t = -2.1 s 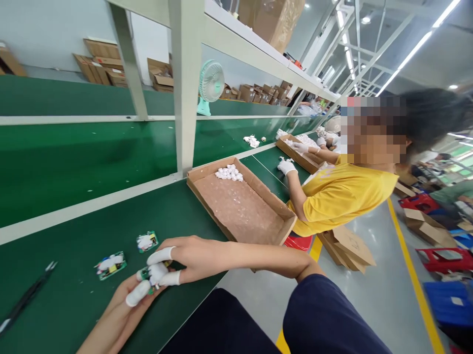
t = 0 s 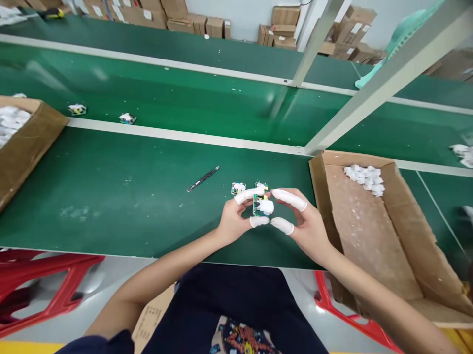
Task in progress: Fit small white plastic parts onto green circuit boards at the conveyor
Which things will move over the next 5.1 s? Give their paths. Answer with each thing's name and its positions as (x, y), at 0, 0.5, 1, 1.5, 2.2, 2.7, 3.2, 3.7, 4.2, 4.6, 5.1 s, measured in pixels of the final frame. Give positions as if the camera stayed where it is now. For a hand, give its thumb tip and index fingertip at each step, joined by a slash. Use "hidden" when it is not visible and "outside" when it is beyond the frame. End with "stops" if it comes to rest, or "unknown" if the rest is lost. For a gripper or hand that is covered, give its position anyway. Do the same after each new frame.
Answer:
green circuit board with white parts: (262, 206) (267, 217) (270, 219) (273, 213) (275, 213) (275, 214) (273, 208) (262, 206) (256, 203) (258, 213) (256, 211)
left hand: (269, 225)/(263, 192) (274, 235)/(269, 202) (277, 237)/(274, 203) (275, 228)/(275, 200) (276, 232)/(273, 200) (276, 229)/(276, 201) (275, 226)/(274, 198) (264, 217)/(270, 204) (257, 207)/(270, 208) (254, 208)/(270, 224) (250, 187)/(268, 221)
right hand: (273, 219)/(274, 195) (277, 219)/(273, 202) (278, 219)/(273, 225) (272, 214)/(266, 218) (280, 218)/(268, 221) (277, 210)/(269, 220) (269, 222)/(266, 215) (266, 220)/(259, 191) (261, 213)/(253, 197) (266, 213)/(263, 204) (265, 215)/(259, 204)

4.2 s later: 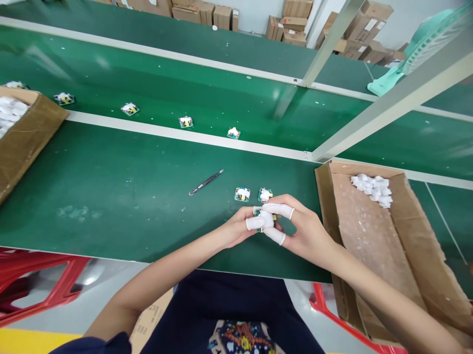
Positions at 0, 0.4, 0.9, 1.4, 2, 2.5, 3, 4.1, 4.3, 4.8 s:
green circuit board with white parts: (265, 218) (266, 226) (264, 224) (264, 224) (263, 228) (269, 167) (267, 138) (402, 150) stops
green circuit board with white parts: (186, 122) (186, 122) (186, 122) (186, 122) (186, 122) (186, 122) (186, 122) (227, 140) (241, 175) (257, 180)
green circuit board with white parts: (129, 109) (129, 109) (129, 109) (129, 109) (129, 109) (129, 109) (129, 109) (219, 139) (233, 172) (242, 175)
left hand: (265, 222)/(278, 222) (263, 224)/(277, 238) (257, 198)/(275, 236) (252, 203)/(274, 234) (251, 209)/(274, 244) (240, 191)/(269, 218) (239, 194)/(271, 217) (249, 198)/(276, 225) (266, 213)/(281, 234) (249, 205)/(256, 200)
right hand: (268, 227)/(261, 211) (275, 230)/(271, 219) (272, 229)/(267, 218) (267, 229)/(265, 219) (270, 227)/(261, 221) (264, 172)/(261, 165) (261, 141)/(259, 132) (227, 145)/(231, 141) (239, 177)/(237, 166) (293, 211)/(279, 198)

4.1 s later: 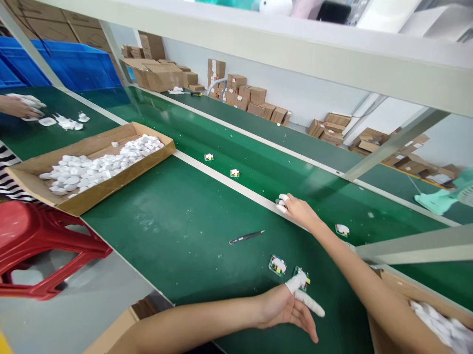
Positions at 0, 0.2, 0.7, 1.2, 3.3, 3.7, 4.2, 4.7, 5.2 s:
green circuit board with white parts: (284, 205) (288, 240) (303, 253) stops
green circuit board with white parts: (280, 203) (283, 235) (288, 241) stops
green circuit board with white parts: (234, 173) (234, 173) (234, 173) (262, 179) (314, 314) (327, 326) (330, 333) (321, 326) (317, 320)
small white plastic part: hidden hidden hidden hidden (437, 298) outside outside (300, 325) (304, 329)
left hand: (294, 270)/(324, 321) (316, 298)/(331, 339) (308, 282)/(311, 278) (262, 184)/(255, 178) (291, 305)/(288, 293) (294, 315)/(305, 304) (300, 336)/(307, 317) (298, 329)/(303, 317) (298, 327)/(299, 320)
right hand: (278, 206)/(281, 202) (283, 241)/(281, 227) (350, 313)/(331, 286) outside (445, 309)/(446, 308) outside outside (312, 342)/(309, 325) (303, 328)/(307, 326)

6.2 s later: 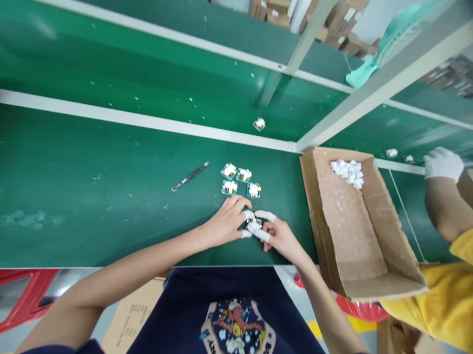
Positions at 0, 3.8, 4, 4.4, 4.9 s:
green circuit board with white parts: (254, 224) (252, 210) (253, 211) (252, 214) (258, 220)
small white plastic part: (253, 226) hidden (253, 211) (253, 213) (255, 217)
right hand: (254, 232)/(254, 219) (252, 220)/(254, 210) (249, 218)/(252, 209) (248, 215)/(250, 209) (251, 225)/(253, 212)

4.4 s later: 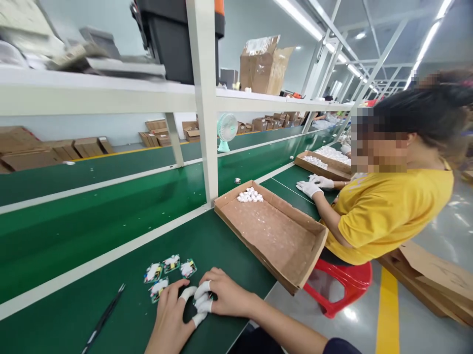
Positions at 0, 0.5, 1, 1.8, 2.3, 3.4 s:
green circuit board with white parts: (202, 302) (205, 304) (208, 304) (209, 293) (200, 287) (201, 289)
small white plastic part: (201, 301) (204, 302) (208, 302) (209, 292) (202, 283) (201, 290)
left hand: (192, 303)/(191, 288) outside outside (199, 301)/(199, 288) (190, 292)/(198, 281) (201, 285)/(213, 284)
right hand: (196, 308)/(196, 299) (201, 317)/(195, 301) (203, 313)/(203, 292) (218, 294)/(217, 290) (206, 292)/(192, 277) (206, 292)/(199, 288)

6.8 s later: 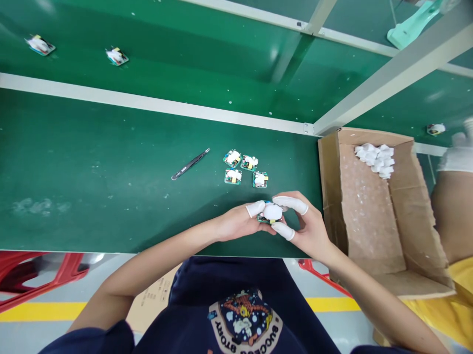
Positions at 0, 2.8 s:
green circuit board with white parts: (270, 212) (252, 196)
small white plastic part: (273, 211) (253, 195)
right hand: (274, 223)/(274, 203) (247, 208)/(253, 182)

